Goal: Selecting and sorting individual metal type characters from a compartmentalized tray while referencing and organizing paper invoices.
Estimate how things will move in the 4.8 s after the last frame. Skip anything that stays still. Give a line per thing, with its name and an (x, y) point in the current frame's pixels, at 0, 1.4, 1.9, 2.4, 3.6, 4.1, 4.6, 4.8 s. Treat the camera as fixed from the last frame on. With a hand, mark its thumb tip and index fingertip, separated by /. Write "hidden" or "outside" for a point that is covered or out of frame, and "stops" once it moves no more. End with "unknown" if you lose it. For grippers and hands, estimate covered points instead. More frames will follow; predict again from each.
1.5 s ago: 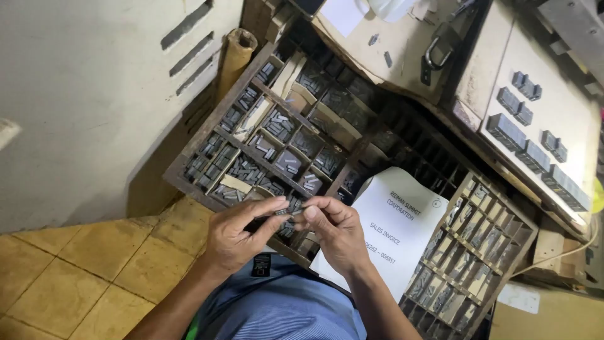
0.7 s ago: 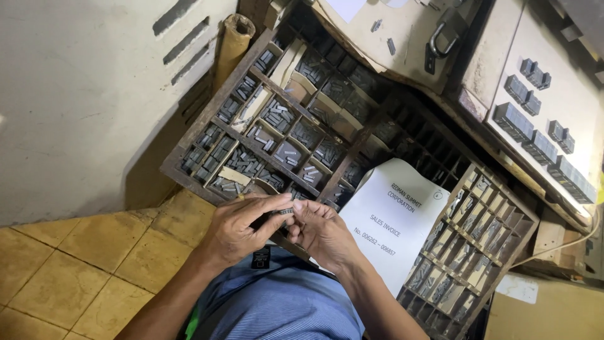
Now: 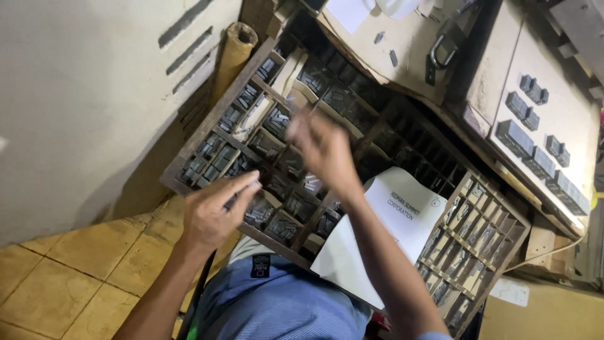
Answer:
small row of metal type: (236, 196) (248, 178) (374, 266) (377, 275) (358, 271) (383, 264) (419, 255) (594, 154)
left hand: (250, 189)/(254, 178) (257, 177)/(253, 173) (375, 271)/(385, 257) (373, 280)/(386, 264) (350, 275)/(361, 261) unknown
right hand: (289, 128)/(285, 126) (334, 201)/(328, 197) (392, 273)/(388, 259) (394, 288)/(397, 263) (362, 282)/(366, 266) unknown

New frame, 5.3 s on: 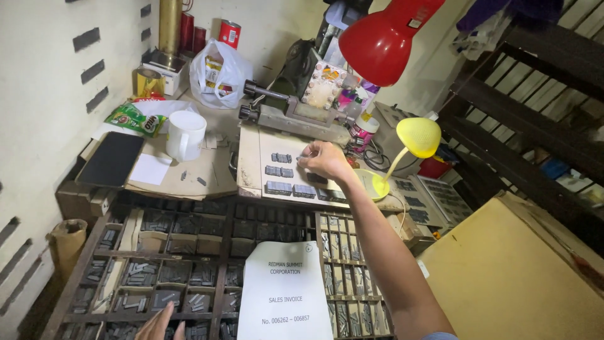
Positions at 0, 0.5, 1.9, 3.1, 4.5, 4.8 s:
sales invoice sheet No. 006262–006857: (285, 298) (285, 298) (285, 298) (285, 298) (302, 324) (297, 318)
left hand: (186, 323)/(173, 296) (182, 326)/(172, 301) (210, 211)/(211, 194) unknown
right hand: (300, 163)/(302, 159) (298, 163)/(293, 157) (305, 166)/(296, 144) (347, 168)/(354, 177) (348, 321)/(345, 314) (346, 314)/(343, 310)

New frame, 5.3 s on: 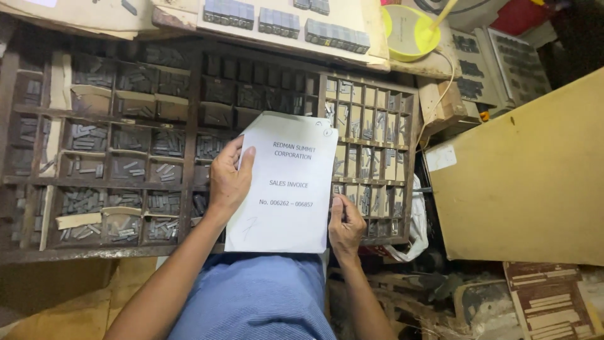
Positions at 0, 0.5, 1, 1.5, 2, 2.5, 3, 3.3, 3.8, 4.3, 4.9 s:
sales invoice sheet No. 006262–006857: (285, 185) (293, 170) (292, 170) (290, 169) (294, 172) (298, 172) (294, 173) (293, 177) (294, 191) (294, 206) (285, 214)
left hand: (252, 148)/(251, 136) (256, 136)/(255, 124) (251, 134)/(252, 128) (252, 133)/(255, 126) (249, 133)/(256, 124) (248, 139)/(257, 127) (251, 138)/(262, 129) (265, 137)/(265, 130) (277, 167)/(272, 152) (282, 185)/(281, 178) (296, 167)/(289, 178)
right hand: (339, 197)/(336, 192) (338, 205)/(337, 196) (329, 204)/(340, 194) (333, 201)/(339, 195) (346, 206)/(348, 196) (352, 203)/(353, 193) (347, 206)/(347, 196) (344, 211)/(342, 198) (343, 209)/(344, 196) (294, 179)/(304, 162) (292, 196)/(295, 193)

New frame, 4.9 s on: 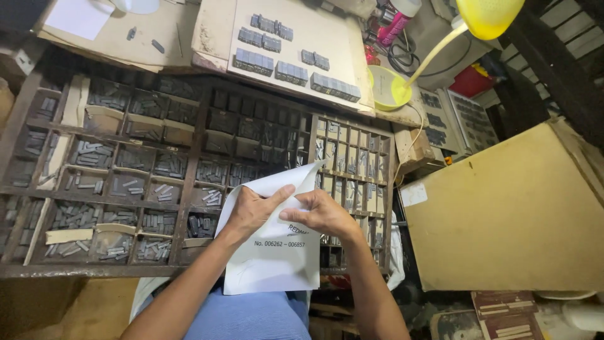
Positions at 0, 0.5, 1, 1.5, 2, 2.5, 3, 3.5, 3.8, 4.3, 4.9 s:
sales invoice sheet No. 006262–006857: (276, 238) (281, 253) (284, 252) (357, 253) (379, 267) (331, 226) (323, 212) (329, 203) (321, 197) stops
delivery receipt sheet: hidden (231, 178) (242, 167) (247, 167) (252, 179) hidden hidden hidden hidden hidden hidden
left hand: (288, 194)/(280, 205) (271, 157)/(271, 177) (227, 156)/(217, 130) (237, 160)/(205, 143) (236, 163)/(224, 145) (292, 188)/(296, 192) (297, 195)/(294, 183) (301, 186)/(306, 175) (298, 180)/(298, 166) (304, 191)/(306, 158) (280, 220)/(280, 187)
right hand: (284, 220)/(285, 218) (301, 228)/(305, 234) (311, 229)/(301, 227) (415, 236)/(410, 229) (452, 244)/(449, 231) (346, 168)/(342, 159) (325, 159)/(322, 150) (370, 216)/(364, 211) (354, 222)/(355, 217) (359, 219)/(361, 214) (349, 225)/(362, 217)

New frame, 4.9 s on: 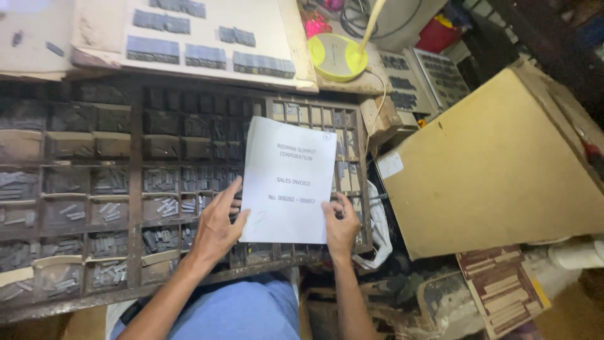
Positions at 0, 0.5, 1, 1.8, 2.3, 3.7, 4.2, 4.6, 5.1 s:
sales invoice sheet No. 006262–006857: (291, 182) (298, 187) (300, 192) (285, 187) (289, 189) (333, 188) (298, 187) (349, 194) (347, 191)
stack of invoices topped by No. 005666–006261: hidden hidden hidden hidden hidden (271, 181) (253, 197) (279, 181) (282, 182)
left hand: (245, 213)/(240, 179) (249, 184)/(243, 163) (262, 144)/(261, 132) (259, 140)/(262, 138) (258, 138)/(260, 139) (248, 142)/(250, 134) (256, 149)/(256, 142) (254, 147)/(257, 141) (250, 148)/(255, 141)
right hand: (323, 205)/(336, 195) (336, 206)/(337, 199) (337, 204)/(341, 199) (342, 230)/(367, 208) (333, 199)/(352, 188) (362, 207)/(360, 196) (339, 198)/(336, 188) (369, 213)/(373, 198) (369, 210)/(367, 209)

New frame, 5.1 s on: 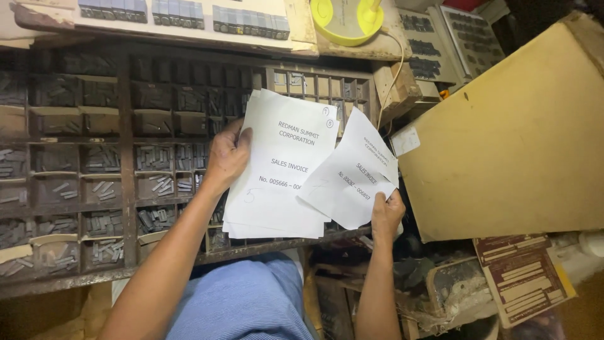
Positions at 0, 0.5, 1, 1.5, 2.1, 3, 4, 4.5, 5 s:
sales invoice sheet No. 006262–006857: (357, 174) (354, 172) (359, 176) (364, 180) (362, 187) (358, 189) (319, 170) (315, 174) (315, 174)
stack of invoices topped by No. 005666–006261: (285, 165) (283, 165) (283, 165) (285, 166) (282, 166) (285, 172) (203, 185) (193, 187) (190, 183)
left hand: (250, 129)/(255, 121) (251, 129)/(255, 120) (251, 129)/(257, 120) (247, 128)/(256, 120) (247, 128)/(254, 119) (263, 130)/(257, 122) (151, 139)/(143, 135) (127, 146)/(122, 141) (103, 144)/(115, 144)
right hand: (380, 194)/(377, 193) (378, 178)/(380, 181) (392, 180)/(381, 187) (393, 183)/(387, 189) (394, 186)/(387, 192) (391, 191)/(386, 196) (347, 161)/(351, 161) (243, 196)/(254, 179) (259, 183)/(258, 175)

